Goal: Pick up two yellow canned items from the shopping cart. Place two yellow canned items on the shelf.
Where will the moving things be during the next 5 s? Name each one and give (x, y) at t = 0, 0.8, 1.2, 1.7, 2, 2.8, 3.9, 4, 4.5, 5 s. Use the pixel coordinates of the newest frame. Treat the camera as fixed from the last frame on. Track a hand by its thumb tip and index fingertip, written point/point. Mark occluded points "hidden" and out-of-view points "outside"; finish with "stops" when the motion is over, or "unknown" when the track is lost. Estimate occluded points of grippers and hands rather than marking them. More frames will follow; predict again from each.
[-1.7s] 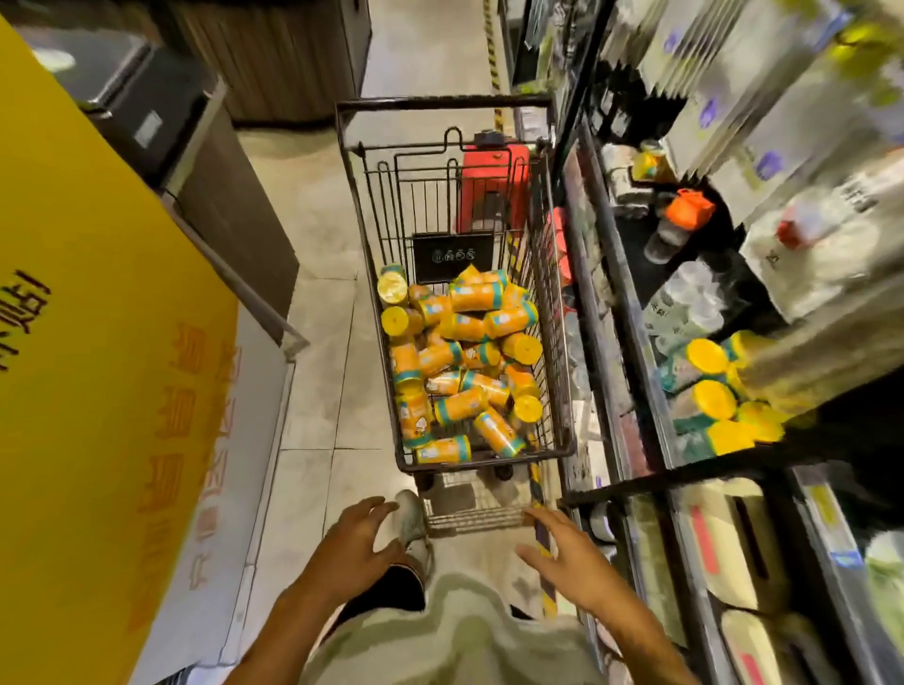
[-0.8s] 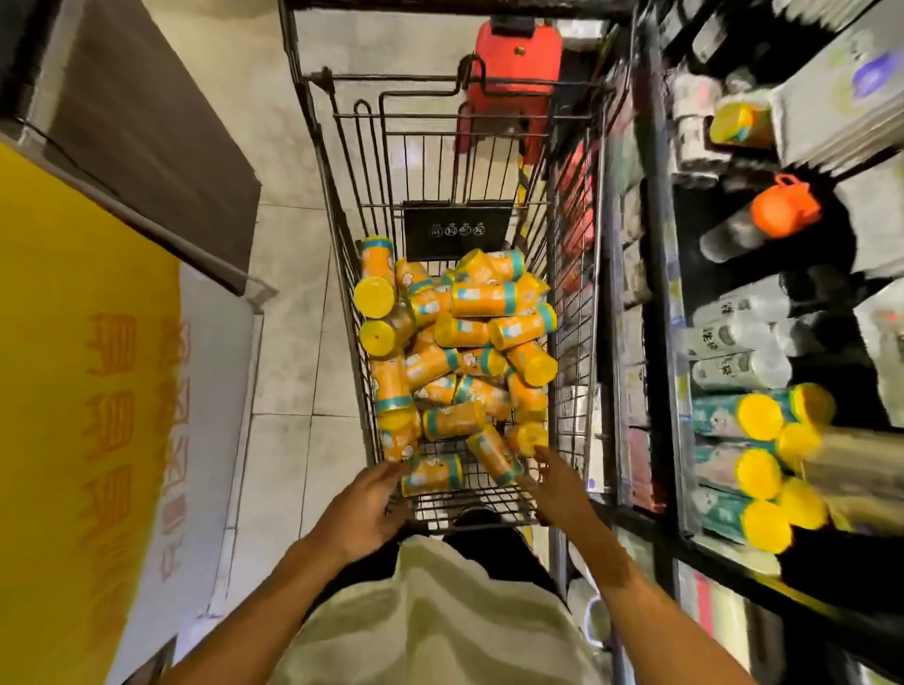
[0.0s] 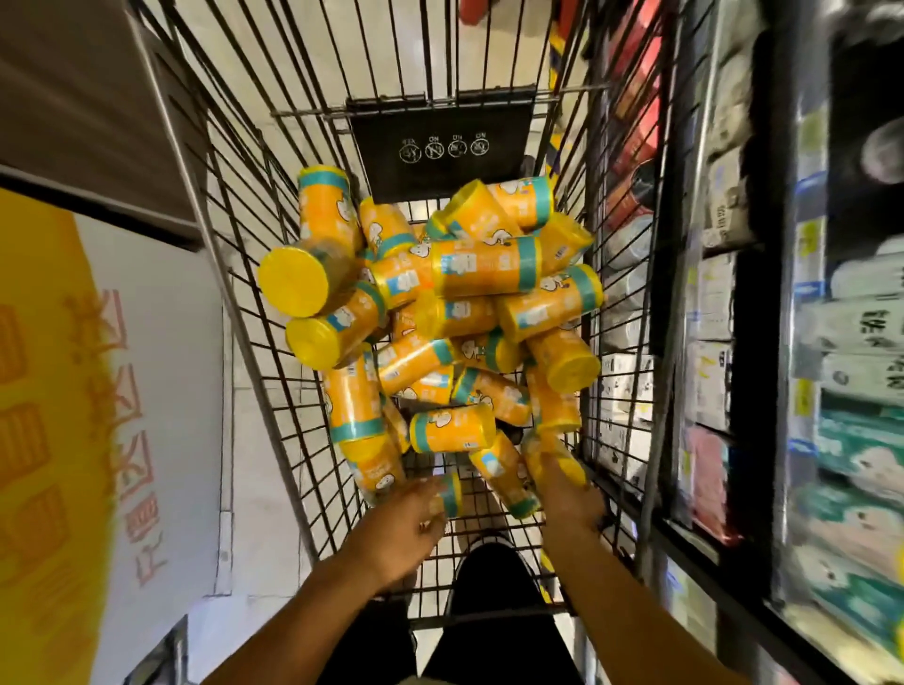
yellow can with teal band: (554, 460) (420, 589) (383, 494) (432, 464) (427, 469) (365, 651) outside outside hidden hidden
yellow can with teal band: (504, 475) (504, 475) (504, 475) (498, 474) (504, 481) (566, 623) outside outside hidden hidden
left hand: (443, 515)/(449, 480) (368, 630)/(388, 531) (376, 523)/(388, 512) (433, 477)/(434, 466) (432, 486)/(428, 470) outside unknown
right hand: (545, 453)/(560, 481) (496, 558)/(470, 539) (534, 518)/(539, 514) (503, 497)/(520, 467) (492, 501)/(515, 494) outside/(542, 635) unknown

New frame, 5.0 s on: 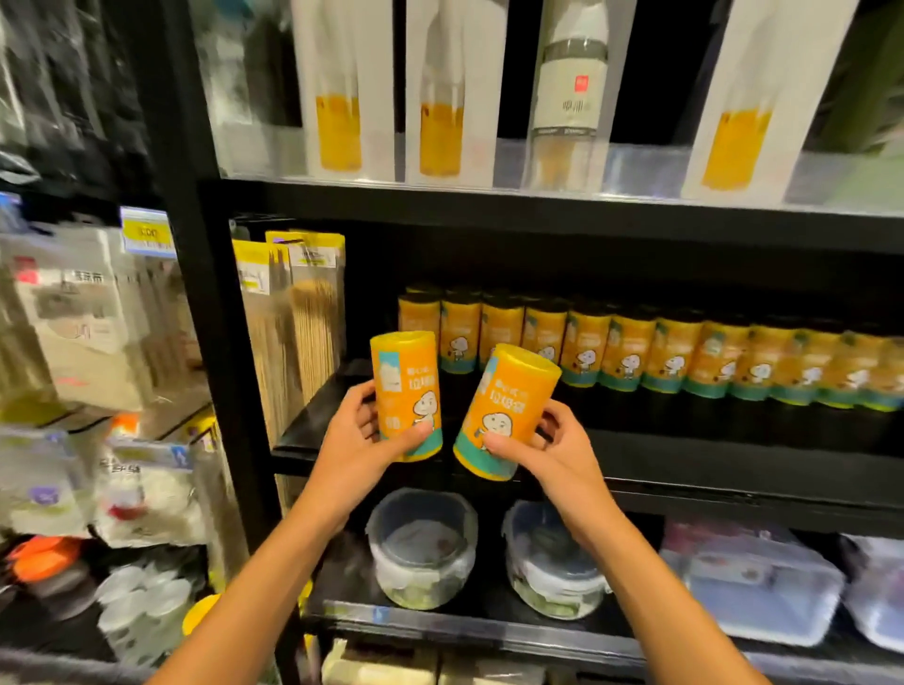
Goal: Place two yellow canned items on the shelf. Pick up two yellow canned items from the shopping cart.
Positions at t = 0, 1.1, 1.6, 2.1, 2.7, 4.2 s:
yellow can with teal band: (407, 395) (422, 351) (418, 348) (414, 355) stops
yellow can with teal band: (506, 411) (475, 370) (463, 350) (457, 353) stops
left hand: (428, 432)/(393, 385) (408, 386)/(398, 337) (398, 362)/(391, 348) (407, 495)/(397, 436) outside outside
right hand: (488, 447)/(519, 402) (460, 400)/(492, 382) (449, 374)/(480, 337) (509, 489)/(514, 428) outside outside

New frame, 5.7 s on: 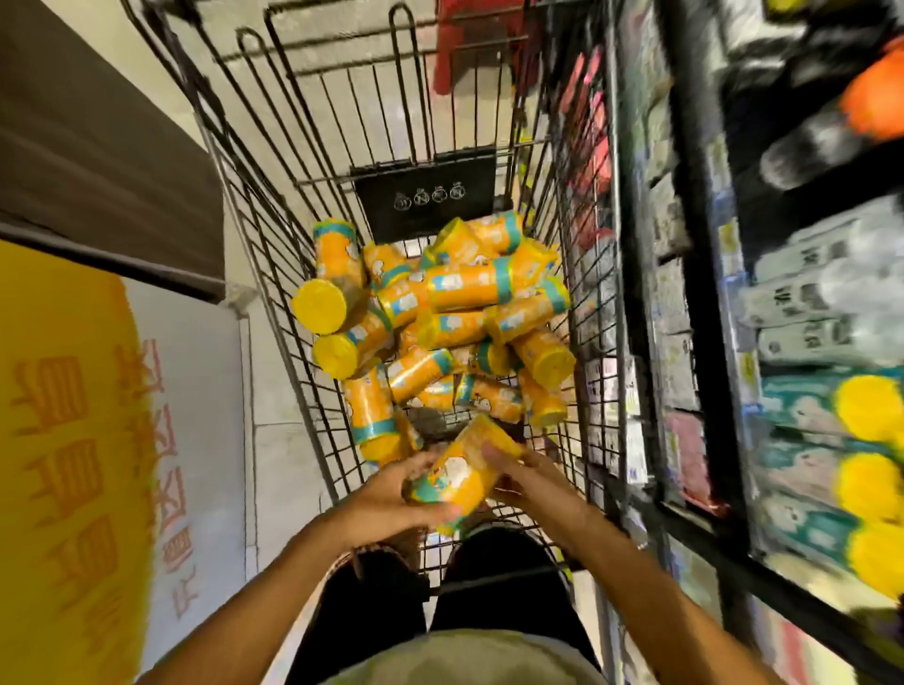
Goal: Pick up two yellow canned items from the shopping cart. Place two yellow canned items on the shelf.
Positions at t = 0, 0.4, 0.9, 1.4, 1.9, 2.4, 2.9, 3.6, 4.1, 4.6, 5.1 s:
yellow can with teal band: (463, 470) (433, 421) (423, 408) (392, 458) outside outside outside hidden hidden hidden hidden
yellow can with teal band: (489, 395) (489, 395) (490, 403) (502, 468) outside outside outside hidden hidden hidden hidden
left hand: (462, 517)/(452, 463) (447, 452)/(429, 436) (434, 442)/(422, 423) (404, 506)/(394, 464) outside/(343, 658) outside outside unknown
right hand: (482, 452)/(477, 447) (502, 412)/(490, 422) (499, 388)/(489, 406) (496, 469)/(506, 469) outside/(487, 675) outside unknown

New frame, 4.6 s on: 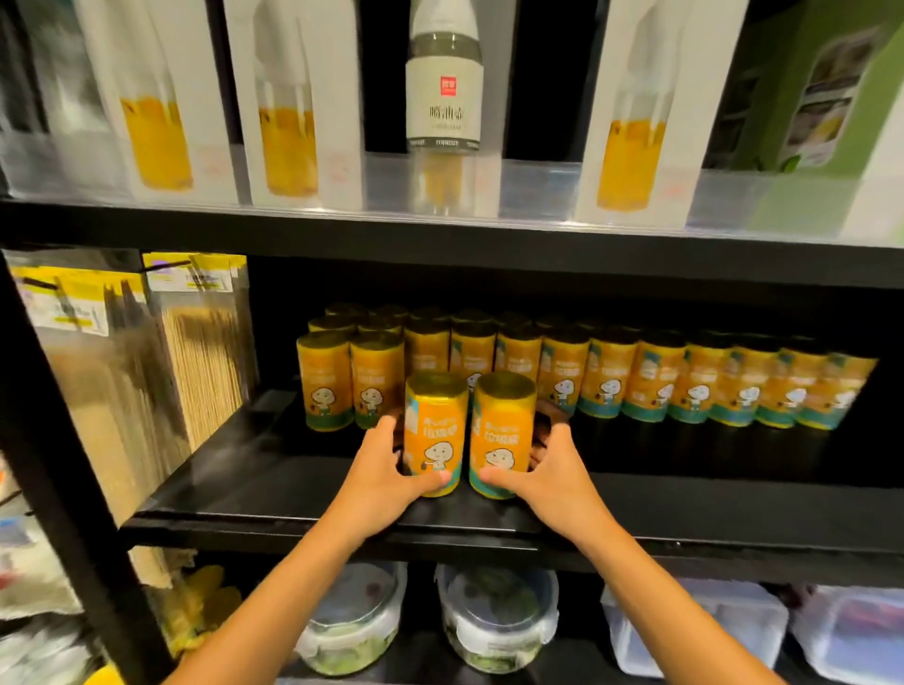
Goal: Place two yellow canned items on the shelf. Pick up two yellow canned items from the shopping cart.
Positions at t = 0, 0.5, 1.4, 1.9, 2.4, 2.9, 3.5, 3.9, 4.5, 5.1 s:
yellow can with teal band: (435, 432) (430, 400) (425, 389) stops
yellow can with teal band: (501, 434) (487, 402) (473, 387) stops
left hand: (451, 481)/(422, 433) (425, 436)/(388, 391) (418, 440)/(405, 455) (401, 510)/(397, 445) outside unknown
right hand: (481, 479)/(522, 425) (467, 441)/(501, 389) (455, 418)/(481, 384) (496, 488)/(503, 435) outside outside outside outside outside outside

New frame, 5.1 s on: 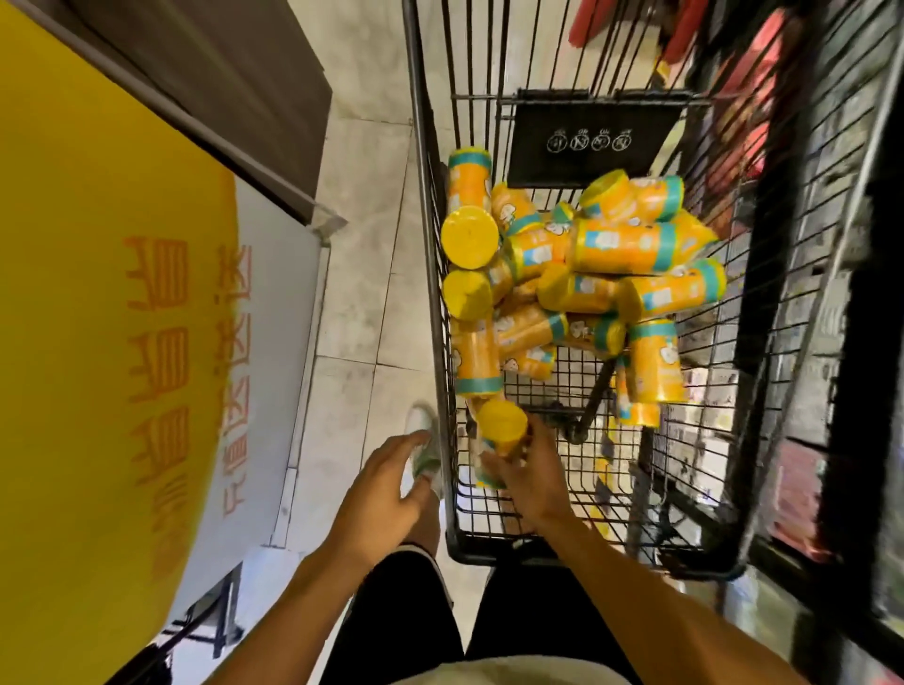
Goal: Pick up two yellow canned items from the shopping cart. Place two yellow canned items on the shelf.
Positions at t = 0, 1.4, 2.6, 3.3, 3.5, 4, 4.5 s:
yellow can with teal band: (500, 429) (524, 391) (490, 520) outside outside hidden hidden
yellow can with teal band: (492, 472) (511, 466) (654, 637) outside outside hidden hidden
left hand: (424, 472)/(429, 429) (522, 422)/(513, 392) (462, 627)/(478, 460) outside outside unknown
right hand: (478, 453)/(511, 418) (524, 488)/(532, 443) outside/(584, 577) outside outside unknown

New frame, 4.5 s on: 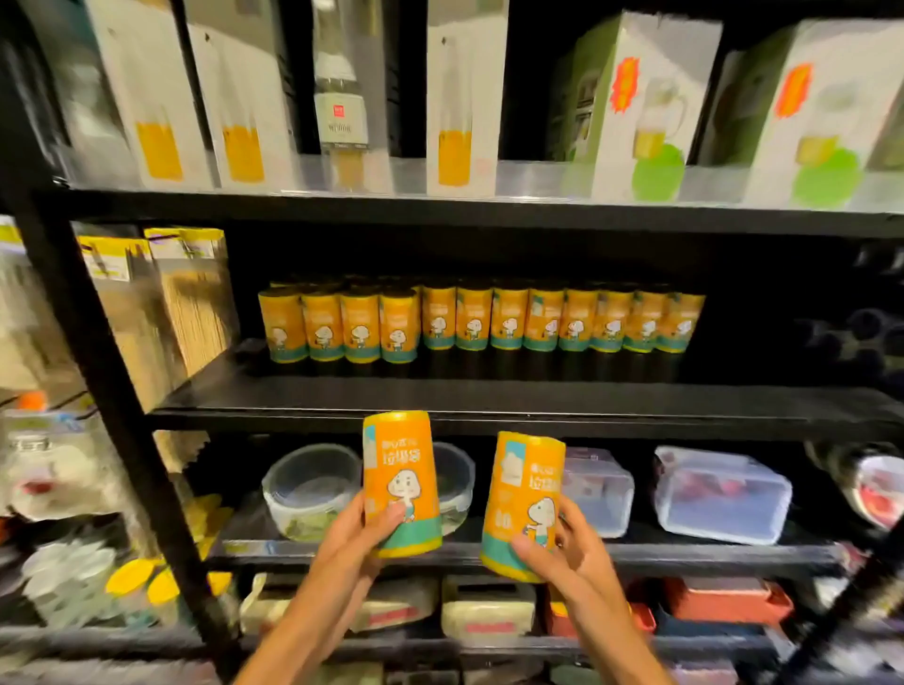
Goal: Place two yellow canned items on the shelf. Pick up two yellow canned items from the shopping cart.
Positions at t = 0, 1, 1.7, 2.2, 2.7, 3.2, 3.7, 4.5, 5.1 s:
yellow can with teal band: (401, 483) (440, 355) (439, 339) (437, 327) (437, 325) (437, 325) hidden hidden hidden
yellow can with teal band: (523, 506) (481, 344) (486, 334) (476, 327) (476, 325) (476, 325) hidden hidden hidden
left hand: (417, 523)/(411, 490) (446, 374)/(422, 356) (455, 375)/(449, 352) (456, 366)/(436, 372) (416, 432)/(407, 395) outside outside outside outside
right hand: (511, 558)/(526, 495) (463, 377)/(482, 357) (483, 370)/(494, 342) (473, 357)/(483, 334) (472, 405)/(467, 369) outside/(381, 650) outside outside outside

